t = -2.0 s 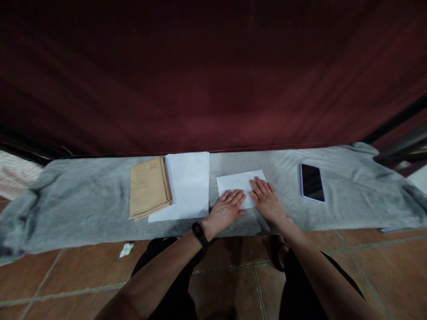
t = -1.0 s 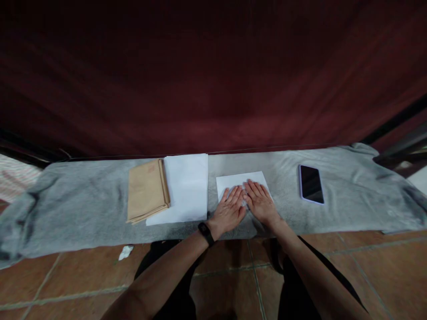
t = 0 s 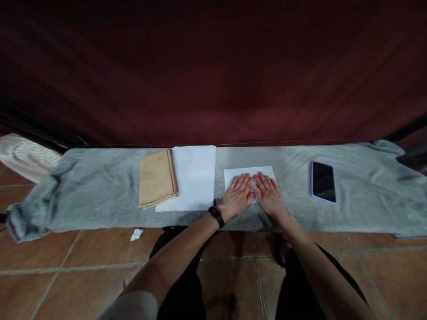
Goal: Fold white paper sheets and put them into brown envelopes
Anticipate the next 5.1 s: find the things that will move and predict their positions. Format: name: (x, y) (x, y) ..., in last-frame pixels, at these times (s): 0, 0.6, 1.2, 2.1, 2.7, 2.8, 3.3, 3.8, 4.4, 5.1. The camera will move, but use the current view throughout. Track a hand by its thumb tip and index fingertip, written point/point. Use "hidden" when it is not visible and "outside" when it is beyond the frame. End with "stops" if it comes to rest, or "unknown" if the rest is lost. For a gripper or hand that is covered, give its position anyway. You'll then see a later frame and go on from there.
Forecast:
folded white paper sheet: (250, 185) (250, 185) (250, 184) (250, 184) (248, 184) (249, 184) (285, 156) (256, 177) (255, 185) (251, 184)
left hand: (252, 194)/(253, 180) (241, 189)/(237, 174) (247, 198)/(247, 183) (248, 188)/(248, 174) (240, 183)/(237, 169) (241, 183)/(238, 168) (254, 182)/(249, 164) (249, 181)/(250, 176) (232, 181)/(235, 173) (253, 193)/(251, 178)
right hand: (255, 189)/(255, 177) (267, 191)/(272, 177) (256, 196)/(257, 182) (253, 187)/(252, 176) (272, 183)/(276, 176) (272, 185)/(275, 179) (307, 170)/(306, 173) (256, 190)/(249, 184) (252, 193)/(254, 179) (259, 192)/(261, 179)

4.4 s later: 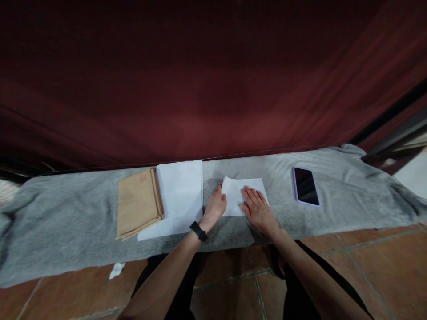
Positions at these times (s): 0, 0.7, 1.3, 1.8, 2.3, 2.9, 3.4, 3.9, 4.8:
folded white paper sheet: (245, 196) (240, 196) (240, 197) (240, 196) (239, 197) (241, 197) (241, 196) (241, 197) (234, 198)
left hand: (222, 195)/(224, 187) (244, 206)/(240, 191) (237, 201)/(233, 187) (234, 195)/(229, 182) (233, 203)/(230, 188) (226, 209)/(223, 194) (239, 220)/(243, 208) (229, 215)/(236, 206) (228, 211)/(239, 201)
right hand: (242, 206)/(243, 191) (249, 204)/(249, 190) (257, 202)/(257, 189) (247, 194)/(248, 182) (255, 200)/(257, 184) (258, 210)/(259, 193) unknown

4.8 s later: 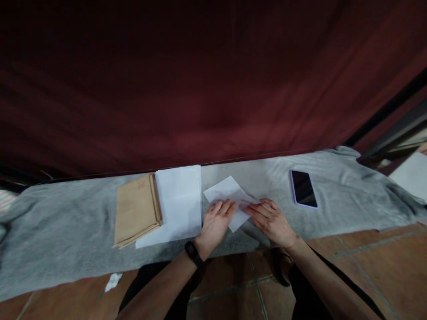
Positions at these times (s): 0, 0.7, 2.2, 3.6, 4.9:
folded white paper sheet: (232, 203) (236, 208) (240, 197) stops
left hand: (227, 216)/(238, 205) (216, 225)/(234, 221) (223, 200)/(223, 202) (222, 196)/(224, 193) (245, 215)/(240, 196)
right hand: (254, 217)/(243, 210) (255, 231)/(242, 222) (252, 201)/(256, 202) (252, 192)/(255, 185) (256, 202)/(255, 189)

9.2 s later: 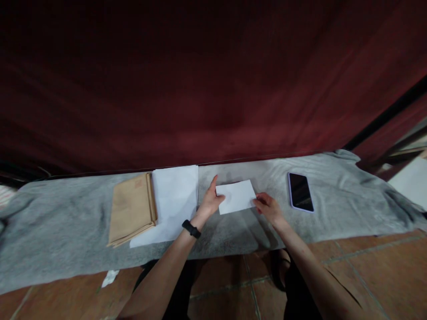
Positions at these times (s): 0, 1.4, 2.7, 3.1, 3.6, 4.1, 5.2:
right hand: (254, 200)/(255, 198) (250, 206)/(250, 193) (242, 207)/(240, 193) (249, 209)/(250, 194) (251, 209)/(250, 195) (249, 214)/(251, 197) (253, 206)/(251, 199)

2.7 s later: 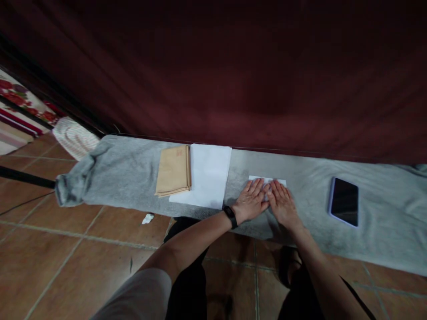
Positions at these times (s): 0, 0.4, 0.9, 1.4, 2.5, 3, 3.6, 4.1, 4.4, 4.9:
folded white paper sheet: (267, 190) (268, 190) (268, 190) (266, 189) (267, 189) (266, 188) (267, 188) (282, 181) (274, 192) (270, 193)
left hand: (269, 204)/(268, 186) (266, 203)/(266, 186) (265, 199)/(266, 184) (260, 194)/(258, 179) (269, 203)/(273, 192) (262, 202)/(265, 188) (257, 199)/(266, 194) (268, 190)/(267, 184) (254, 188)/(256, 176) (250, 187)/(258, 172)
right hand: (270, 197)/(270, 183) (277, 200)/(281, 186) (279, 201)/(281, 187) (275, 205)/(281, 190) (282, 199)/(281, 192) (271, 203)/(278, 189) (275, 204)/(274, 191) (284, 194)/(276, 192) (296, 194)/(294, 194) (289, 199)/(287, 193)

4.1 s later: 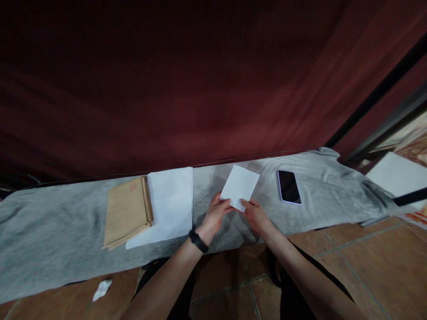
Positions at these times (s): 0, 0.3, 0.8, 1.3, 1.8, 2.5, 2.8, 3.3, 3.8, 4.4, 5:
folded white paper sheet: (240, 187) (237, 198) (235, 200) (233, 201) (236, 202) (235, 202) (235, 202) (234, 201) (231, 205) (234, 201) (236, 201)
left hand: (230, 199)/(229, 193) (220, 201)/(220, 189) (216, 200)/(220, 185) (241, 213)/(237, 199) (235, 216)/(228, 200) (232, 214)/(228, 200) (233, 208)/(229, 194) (232, 209)/(228, 194) (232, 213)/(225, 194) (226, 207)/(222, 194) (232, 213)/(228, 198)
right hand: (243, 197)/(238, 198) (253, 194)/(253, 194) (251, 200)/(250, 195) (245, 200)/(243, 193) (242, 208)/(241, 194) (241, 209)/(242, 194) (241, 208)/(241, 194) (235, 207)/(233, 195) (243, 207)/(242, 193) (250, 204)/(251, 191) (240, 210)/(240, 196)

